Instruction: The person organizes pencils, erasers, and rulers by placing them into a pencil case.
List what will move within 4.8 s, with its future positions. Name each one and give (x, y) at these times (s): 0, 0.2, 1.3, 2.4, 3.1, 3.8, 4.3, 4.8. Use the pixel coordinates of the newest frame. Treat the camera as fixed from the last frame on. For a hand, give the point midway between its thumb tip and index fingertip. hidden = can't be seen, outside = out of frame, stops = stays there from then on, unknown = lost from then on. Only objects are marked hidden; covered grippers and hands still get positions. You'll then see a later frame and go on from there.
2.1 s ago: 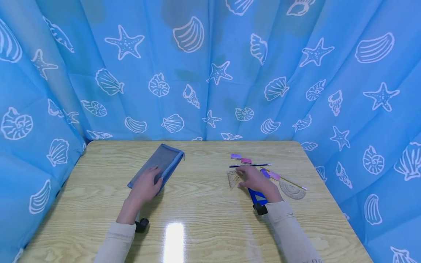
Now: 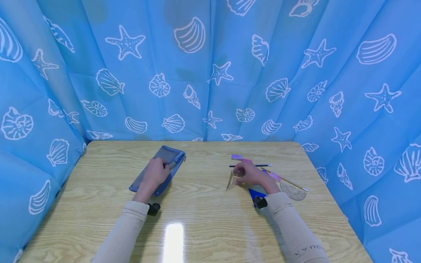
blue mesh pencil case: (163, 165) (164, 166) (169, 171) stops
clear triangle ruler: (232, 180) (232, 180) (232, 178) (225, 179) (207, 170) (189, 162) (182, 161) (180, 161)
right hand: (237, 176) (238, 176) (238, 175) (229, 173) (212, 164) (196, 157) (190, 156) (189, 156)

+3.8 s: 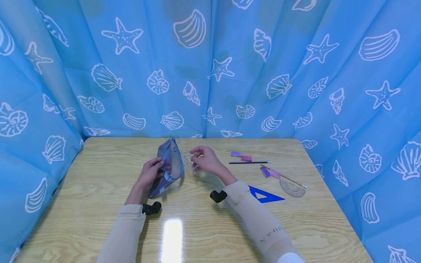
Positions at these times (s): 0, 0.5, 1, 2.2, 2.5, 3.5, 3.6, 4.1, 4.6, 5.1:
clear triangle ruler: (188, 159) (182, 158) (180, 158) (175, 162) hidden hidden hidden hidden hidden hidden
right hand: (195, 154) (190, 154) (188, 153) (183, 154) (187, 153) (250, 172) (253, 174) (258, 185) (260, 191) (260, 195)

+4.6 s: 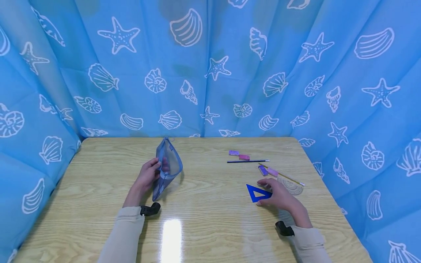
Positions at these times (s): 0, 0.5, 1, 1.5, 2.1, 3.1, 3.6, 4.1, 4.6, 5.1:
blue triangle ruler: (258, 194) (257, 195) (256, 196) (256, 196) (256, 196) (248, 197) (240, 198) (224, 190) (214, 183) (205, 180)
right hand: (259, 190) (258, 194) (258, 195) (257, 193) (257, 193) (250, 188) (243, 188) (230, 181) (221, 175) (212, 171)

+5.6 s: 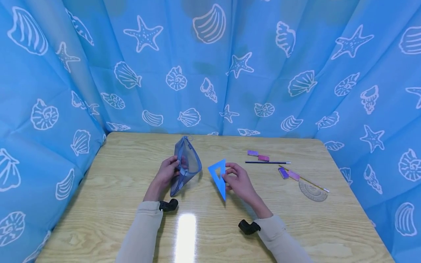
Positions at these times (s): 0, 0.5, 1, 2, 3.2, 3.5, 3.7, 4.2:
blue triangle ruler: (219, 176) (215, 174) (213, 171) (201, 158) (196, 155) (193, 158) stops
right hand: (226, 169) (222, 166) (219, 162) (207, 150) (202, 148) (201, 149) (203, 150) (222, 153)

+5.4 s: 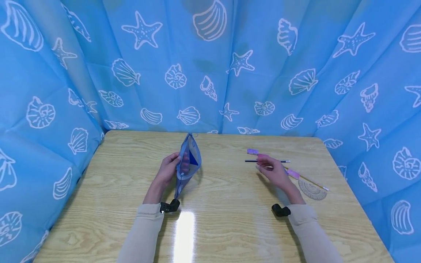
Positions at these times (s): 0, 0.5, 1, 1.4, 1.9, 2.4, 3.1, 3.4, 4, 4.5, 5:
dark blue pencil: (266, 161) (266, 161) (266, 161) (266, 161) (265, 163) (265, 165) (269, 162) (272, 165) (267, 168) (254, 169) (236, 166)
right hand: (259, 161) (274, 159) (275, 157) (271, 161) (269, 162) (270, 164) (271, 163) (271, 163) (266, 163) (254, 164) (239, 160)

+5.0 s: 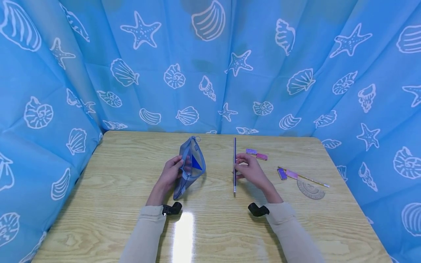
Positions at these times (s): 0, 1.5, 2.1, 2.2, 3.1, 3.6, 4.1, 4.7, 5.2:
blue mesh pencil case: (191, 166) (193, 169) (194, 169) (194, 169) (195, 169) (195, 169) stops
dark blue pencil: (235, 166) (209, 154) (209, 153) (209, 153) (204, 160) (203, 160) (204, 159) stops
left hand: (190, 158) (194, 156) (194, 157) (195, 157) (196, 156) (197, 156) stops
right hand: (237, 160) (213, 150) (212, 149) (212, 148) (208, 156) (206, 158) stops

